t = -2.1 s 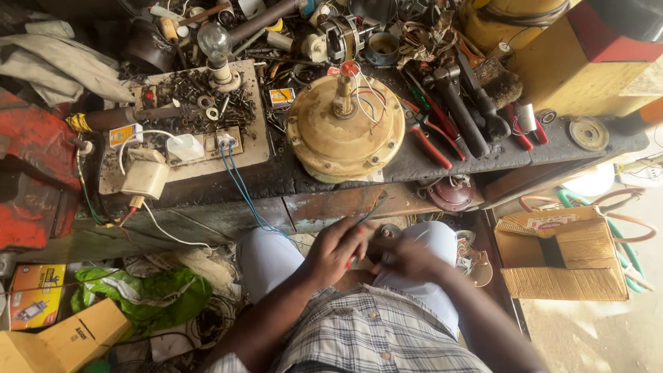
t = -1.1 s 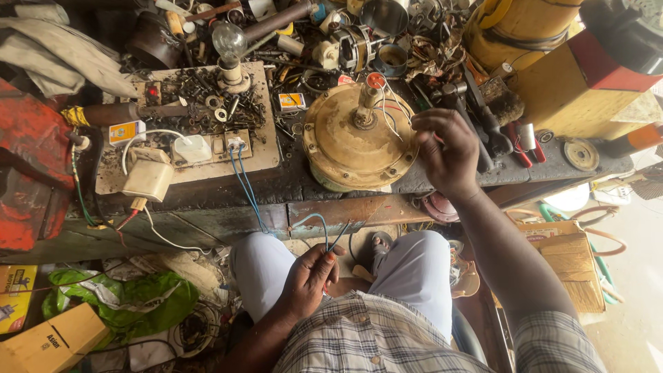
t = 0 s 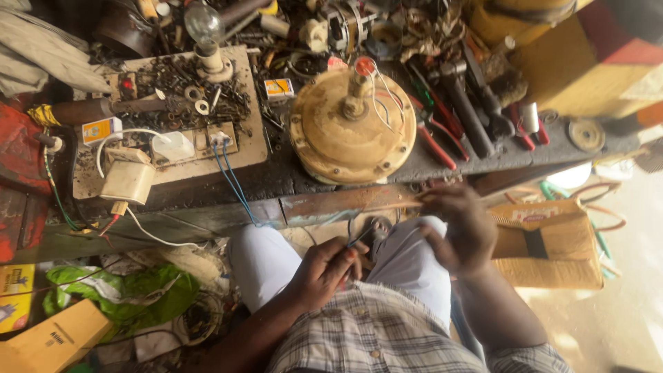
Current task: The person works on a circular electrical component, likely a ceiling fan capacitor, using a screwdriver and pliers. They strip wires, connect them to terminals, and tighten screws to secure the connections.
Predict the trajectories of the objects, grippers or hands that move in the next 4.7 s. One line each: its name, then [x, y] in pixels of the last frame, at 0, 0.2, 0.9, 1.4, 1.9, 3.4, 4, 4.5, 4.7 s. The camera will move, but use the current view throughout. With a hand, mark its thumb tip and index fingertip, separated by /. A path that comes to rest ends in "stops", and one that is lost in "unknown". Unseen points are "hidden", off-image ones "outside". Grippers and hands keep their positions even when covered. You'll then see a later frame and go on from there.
blue test lead wire: [350, 232] [370, 238] [344, 213] [355, 207] hidden [344, 157] [371, 145] stops
blue test lead wire with red tape: [365, 232] [387, 234] [446, 207] [384, 201] [391, 201] [398, 148] stops
left hand: [351, 252]/[364, 254] [380, 251]/[386, 257] [337, 229]/[338, 222] [348, 220]/[344, 210] [226, 164]/[224, 170] [333, 175]/[322, 170] [362, 161]/[346, 163] stops
right hand: [418, 221]/[429, 201] [385, 244]/[394, 219] [461, 216]/[457, 207] [399, 216]/[402, 208] [401, 209]/[404, 205] [410, 161]/[414, 158] stops

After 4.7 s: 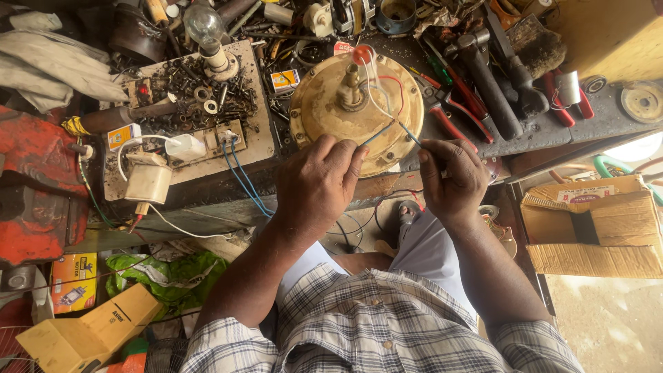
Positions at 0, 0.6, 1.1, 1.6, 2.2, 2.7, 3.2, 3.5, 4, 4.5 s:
blue test lead wire: [376, 135] [308, 159] [295, 119] [307, 121] [312, 129] [314, 131] [315, 135] stops
blue test lead wire with red tape: [410, 135] [408, 147] [368, 161] [363, 149] [329, 116] [331, 114] [334, 116] [335, 117] [332, 118] hidden
left hand: [366, 151]/[351, 154] [298, 176]/[289, 181] [292, 131]/[283, 139] [300, 137]/[292, 141] [303, 148]/[294, 150] [306, 151]/[295, 153] [307, 152]/[297, 156] [308, 155]/[297, 157] [307, 154]/[295, 158] [315, 155]/[300, 157]
right hand: [423, 149]/[427, 145] [422, 159]/[426, 154] [389, 180]/[385, 169] [385, 168]/[379, 158] [354, 136]/[345, 128] [354, 134]/[347, 126] [356, 136]/[350, 127] [359, 137]/[353, 130] [357, 139]/[349, 131] [367, 97]/[361, 96]

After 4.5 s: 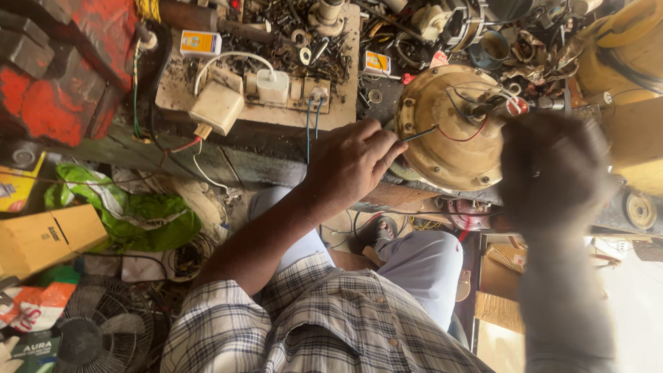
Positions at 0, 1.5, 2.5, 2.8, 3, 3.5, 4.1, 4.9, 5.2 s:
blue test lead wire: [417, 136] [418, 108] [422, 106] [427, 109] [426, 111] [425, 114] [427, 122] [431, 130] [432, 130]
left hand: [405, 150]/[387, 146] [406, 123]/[391, 122] [409, 120]/[392, 122] [411, 125]/[396, 123] [410, 129]/[397, 125] [410, 132]/[396, 127] [414, 141]/[402, 131] [415, 149]/[404, 140] [415, 150]/[404, 141]
right hand: [511, 122]/[514, 119] [530, 103]/[526, 82] [521, 90]/[533, 66] [521, 95]/[530, 69] [510, 99]/[523, 70] [499, 96]/[517, 71] [507, 97]/[516, 68] [509, 100]/[525, 66] [519, 100]/[525, 78]

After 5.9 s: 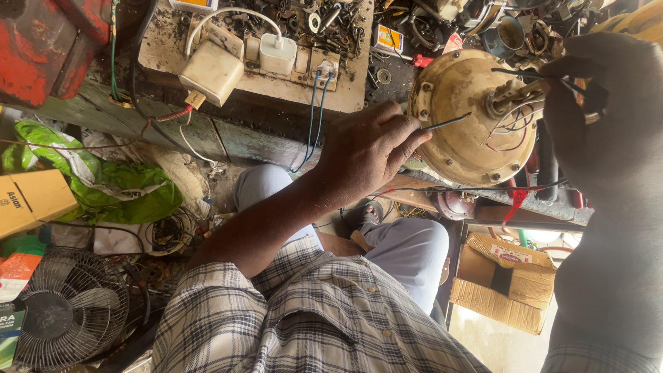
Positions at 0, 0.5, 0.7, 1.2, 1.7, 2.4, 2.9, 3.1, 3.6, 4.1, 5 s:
blue test lead wire: [445, 123] [409, 154] [396, 170] [142, 268] hidden hidden hidden hidden hidden hidden hidden
blue test lead wire with red tape: [516, 73] [458, 171] [438, 206] [218, 274] hidden hidden hidden hidden hidden hidden hidden
left hand: [426, 142]/[413, 133] [402, 163]/[395, 165] [384, 195]/[396, 199] [148, 241]/[168, 245] [50, 262]/[71, 268] [147, 222]/[158, 250] [214, 207]/[219, 192] [370, 127]/[377, 99] [502, 97]/[512, 82] [501, 96]/[481, 84] [498, 114]/[484, 88]
right hand: [554, 86]/[580, 54] [559, 161]/[572, 149] [431, 208]/[438, 197] [307, 239]/[321, 199] [296, 174]/[303, 135] [263, 97]/[291, 74] [337, 237]/[348, 221] [386, 237]/[395, 227] [413, 248]/[426, 239] [414, 232]/[431, 221] [430, 231]/[447, 221]

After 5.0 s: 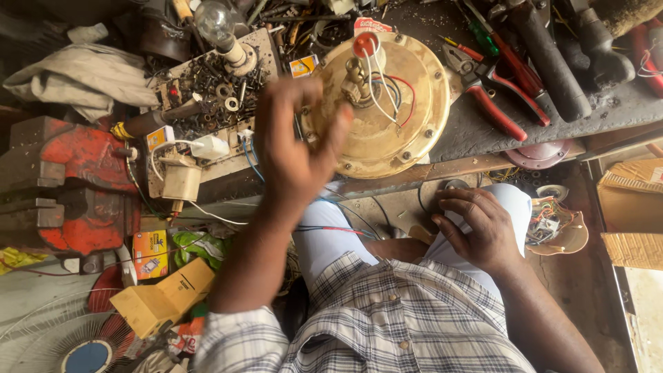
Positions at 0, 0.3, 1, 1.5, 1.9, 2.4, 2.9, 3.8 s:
green-handled screwdriver: [482, 36] [482, 36] [482, 36] [482, 36] [482, 36] [481, 36] [480, 36] [450, 177]
left hand: [352, 104]/[325, 90] [416, 138]/[373, 134] [355, 125]/[343, 125] [345, 127]/[335, 123] [349, 130]/[337, 130] [364, 137]/[345, 128] [348, 124]/[321, 50] [377, 109]/[333, 47]
right hand: [436, 217]/[445, 201] [432, 220]/[441, 206] [431, 228]/[440, 211] [426, 226]/[434, 211] [482, 125]/[492, 114] unknown

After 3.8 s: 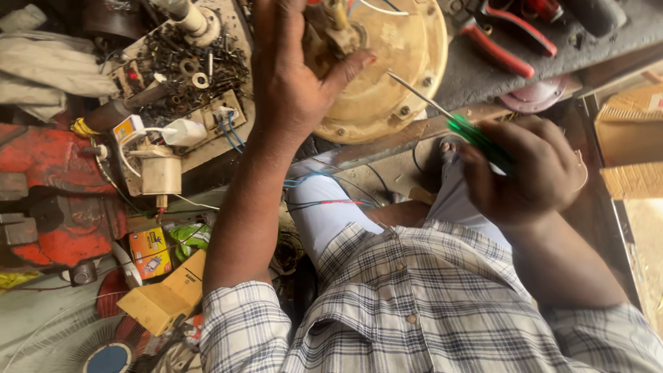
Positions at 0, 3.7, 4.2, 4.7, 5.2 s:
round cream ceiling fan motor with capacitor: [368, 60] hidden hidden [372, 67] [374, 41]
green-handled screwdriver: [458, 124] [456, 154] [430, 135] [443, 153] [483, 59]
right hand: [470, 139]/[496, 122] [457, 158]/[448, 159] [439, 163]/[433, 129] [447, 164]/[445, 133] [468, 71]/[482, 49]

